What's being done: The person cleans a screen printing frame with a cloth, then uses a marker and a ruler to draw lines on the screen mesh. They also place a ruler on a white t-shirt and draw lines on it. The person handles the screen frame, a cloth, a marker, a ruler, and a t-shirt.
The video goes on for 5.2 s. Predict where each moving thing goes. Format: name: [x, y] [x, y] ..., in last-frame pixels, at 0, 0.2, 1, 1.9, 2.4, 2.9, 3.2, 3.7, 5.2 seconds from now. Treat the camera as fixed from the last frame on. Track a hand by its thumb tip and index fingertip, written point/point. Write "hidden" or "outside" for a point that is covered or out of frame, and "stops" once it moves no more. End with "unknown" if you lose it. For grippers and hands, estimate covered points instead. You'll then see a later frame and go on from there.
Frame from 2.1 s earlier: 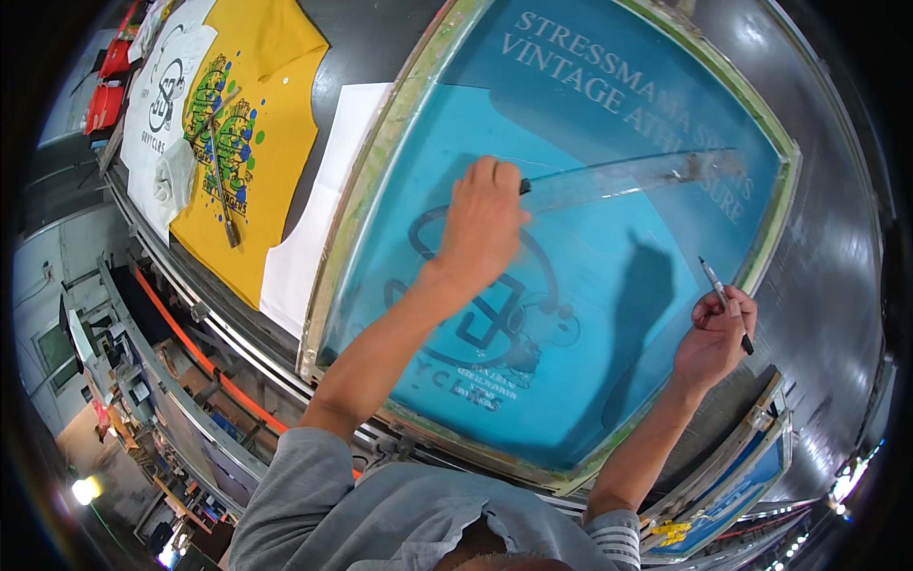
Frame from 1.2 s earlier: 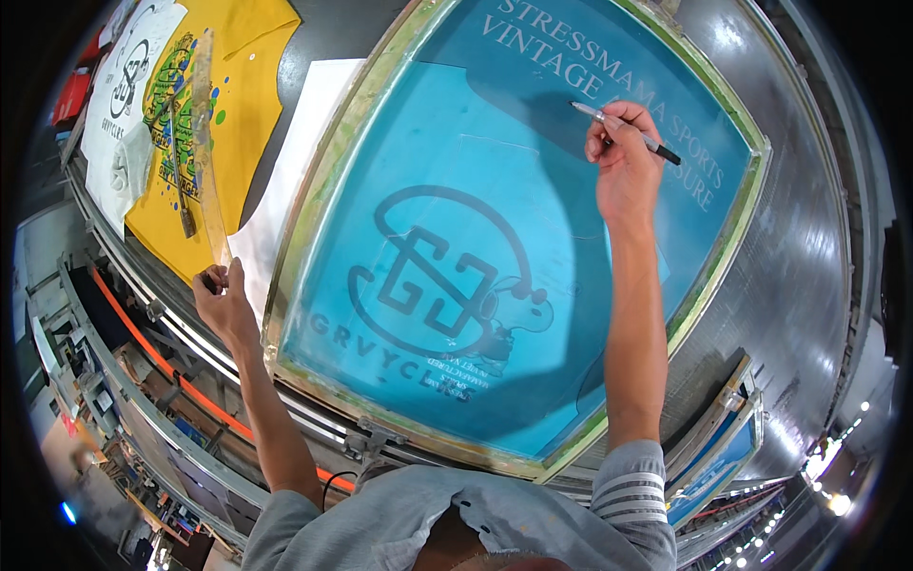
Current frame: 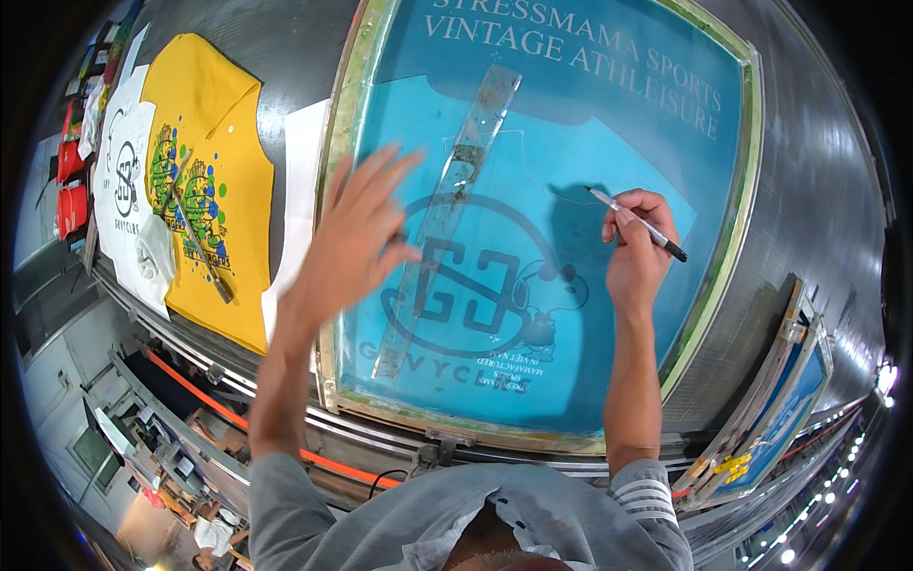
clear stained plastic ruler: [444, 218] [454, 217] [460, 208] [470, 201] [469, 199] [470, 204] [470, 204] [470, 208] [471, 199]
gray and black marker: [638, 224] [627, 223] [611, 200] [598, 184] [575, 265] [629, 218] [629, 219] [516, 307] [589, 141]
black marker cap: [415, 174] [458, 138] [454, 157] stops
left hand: [416, 258]/[390, 238] [442, 199]/[440, 144] [454, 229]/[438, 159] [454, 227]/[438, 159] [452, 222]/[438, 156] [452, 202]/[455, 142] [449, 138]/[486, 123] [441, 166]/[450, 147] [453, 225]/[437, 157]
right hand: [625, 213]/[622, 203] [611, 209]/[611, 200] [598, 185]/[596, 176] [581, 168]/[587, 156] [562, 250]/[575, 241] [626, 205]/[631, 198] [626, 207]/[630, 198] [494, 304]/[503, 272] [570, 124]/[573, 129]

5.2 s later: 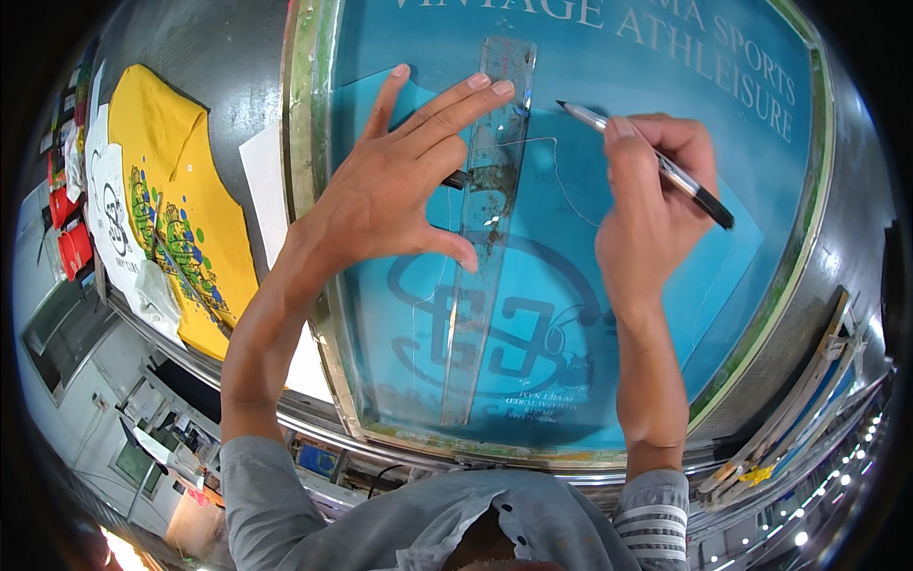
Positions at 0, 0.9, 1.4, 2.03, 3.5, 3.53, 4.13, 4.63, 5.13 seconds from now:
clear stained plastic ruler: [484, 233] [485, 228] [462, 255] [439, 314] hidden hidden [429, 301] stops
gray and black marker: [649, 158] [609, 156] [716, 221] [771, 233] [476, 19] [475, 17] [479, 22] [488, 21] [491, 18]
black marker cap: [455, 180] [460, 183] [419, 206] [406, 293] hidden hidden [462, 356] stops
left hand: [464, 267]/[432, 181] [465, 268]/[434, 184] [467, 255]/[409, 207] [464, 306]/[425, 301] unknown
right hand: [621, 131]/[626, 137] [573, 122]/[585, 139] [704, 190]/[708, 175] [753, 219]/[749, 206] [438, 28]/[460, 38] [437, 27]/[459, 37] [443, 36]/[463, 42] [461, 40]/[475, 44] [470, 39]/[484, 45]

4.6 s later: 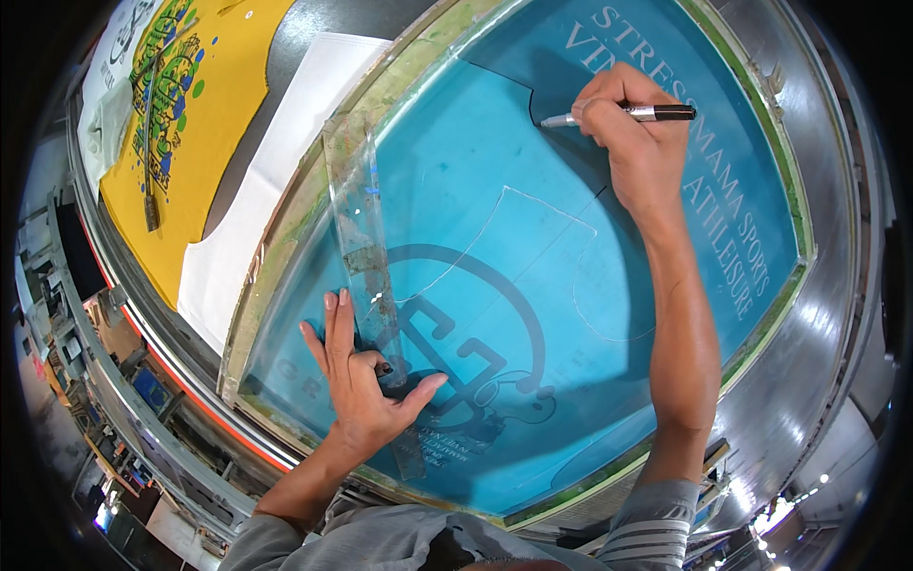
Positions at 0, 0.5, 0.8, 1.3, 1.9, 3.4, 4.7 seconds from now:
clear stained plastic ruler: [375, 300] [371, 298] [369, 297] [364, 299] [360, 300] [352, 304] hidden
gray and black marker: [621, 116] [626, 116] [628, 115] [629, 117] [631, 125] [670, 179] [675, 180]
black marker cap: [384, 370] [379, 371] [378, 370] [374, 370] [370, 371] [364, 368] hidden
right hand: [589, 111]/[596, 122] [597, 116]/[604, 128] [599, 118]/[613, 132] [596, 122]/[631, 134] [598, 132]/[636, 149] [655, 176]/[666, 183] [646, 181]/[665, 191]

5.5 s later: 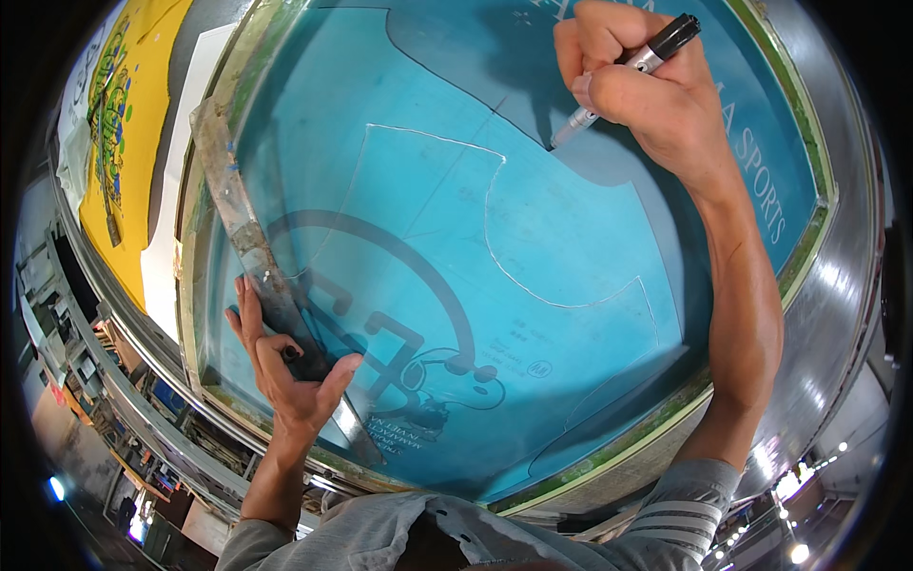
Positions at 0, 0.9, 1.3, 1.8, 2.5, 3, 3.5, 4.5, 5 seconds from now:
clear stained plastic ruler: [270, 285] [282, 296] [290, 280] [281, 282] [279, 291] [277, 291] stops
gray and black marker: [625, 77] [717, 33] [667, 309] [651, 276] [649, 273] [640, 282] [631, 283] [617, 276] [610, 269]
left hand: [359, 354]/[293, 347] [357, 342]/[294, 341] [365, 348]/[308, 339] [356, 355]/[301, 338] [352, 361]/[267, 295] stops
right hand: [582, 90]/[632, 103] [728, 22]/[711, 32] [670, 281]/[675, 278] [652, 246]/[646, 263] [648, 242]/[642, 259] [638, 246]/[636, 264] [626, 248]/[628, 269] [605, 238]/[610, 259] [595, 230]/[605, 255]

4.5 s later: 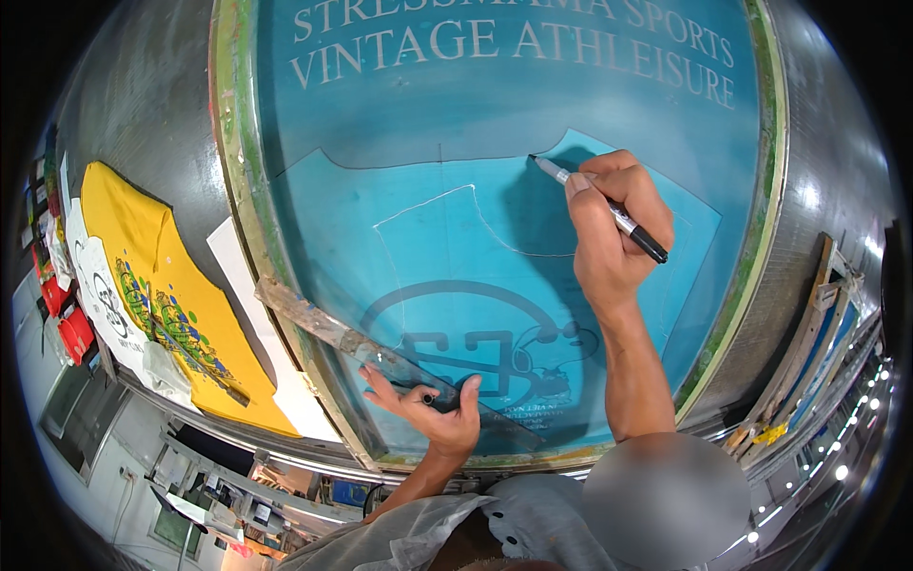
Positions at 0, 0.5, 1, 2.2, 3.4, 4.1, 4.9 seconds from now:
clear stained plastic ruler: [391, 365] [393, 366] [391, 360] [399, 448] [347, 412] [290, 448] [679, 477]
gray and black marker: [603, 207] [594, 206] [573, 223] [708, 417] [711, 398] [701, 434] [745, 477]
large teal screen printing frame: [504, 240] [504, 240] [504, 240] [504, 240] [567, 253] [557, 381] [804, 447]
black marker cap: [428, 398] [429, 400] [427, 394] [358, 457] hidden hidden [728, 463]
left hand: [468, 376]/[387, 375] [468, 377]/[383, 373] [465, 369]/[390, 366] [395, 447]/[345, 432] [333, 397]/[307, 377] [289, 446]/[280, 436] [708, 465]/[714, 470]
right hand: [576, 185]/[589, 199] [564, 186]/[582, 200] [536, 213]/[540, 196] [706, 413]/[705, 399] [676, 393]/[698, 390] [676, 437]/[693, 431] [740, 465]/[745, 470]

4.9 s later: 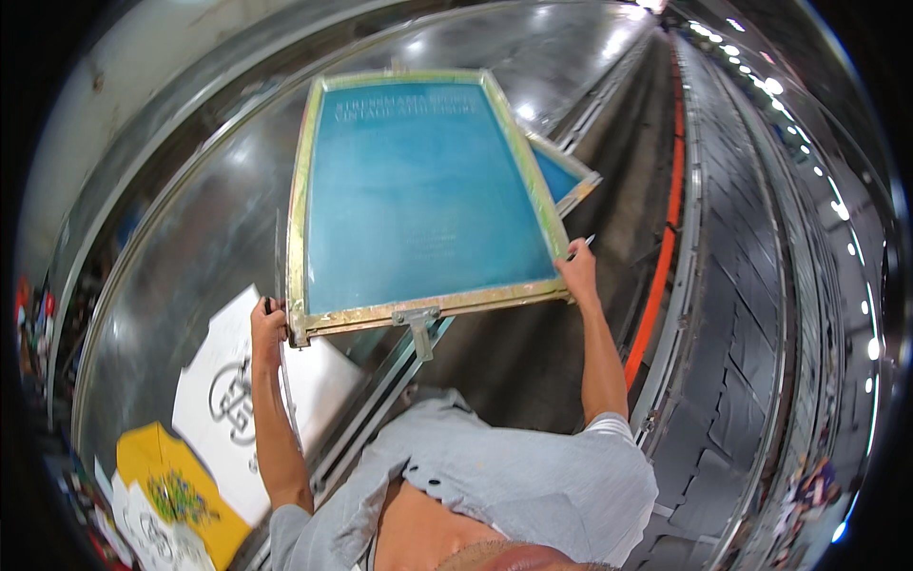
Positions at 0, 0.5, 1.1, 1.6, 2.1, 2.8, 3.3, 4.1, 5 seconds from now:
clear stained plastic ruler: [281, 335] [296, 345] [312, 355] [297, 424] stops
gray and black marker: [579, 248] [620, 242] [489, 314] [348, 386] [357, 391] [356, 388] [355, 386] [356, 384] [355, 401]
large teal screen printing frame: [421, 193] [487, 173] [459, 195] stops
black marker cap: [272, 304] [352, 235] [335, 327] [300, 405] [279, 461] [280, 468] [279, 468] [277, 468] hidden
left hand: [280, 316]/[273, 313] [362, 243]/[357, 242] [332, 347]/[333, 337] [309, 436]/[299, 428] [295, 445]/[274, 466] [293, 447]/[278, 472] [293, 448]/[279, 472] [292, 448]/[280, 471] [297, 453]/[272, 454]
right hand: [553, 258]/[567, 249] [594, 249]/[607, 239] [642, 202]/[652, 216] [348, 399]/[340, 385] [354, 407]/[346, 394] [353, 408]/[346, 391] [353, 406]/[344, 391] [354, 404]/[344, 389] [351, 411]/[343, 393]

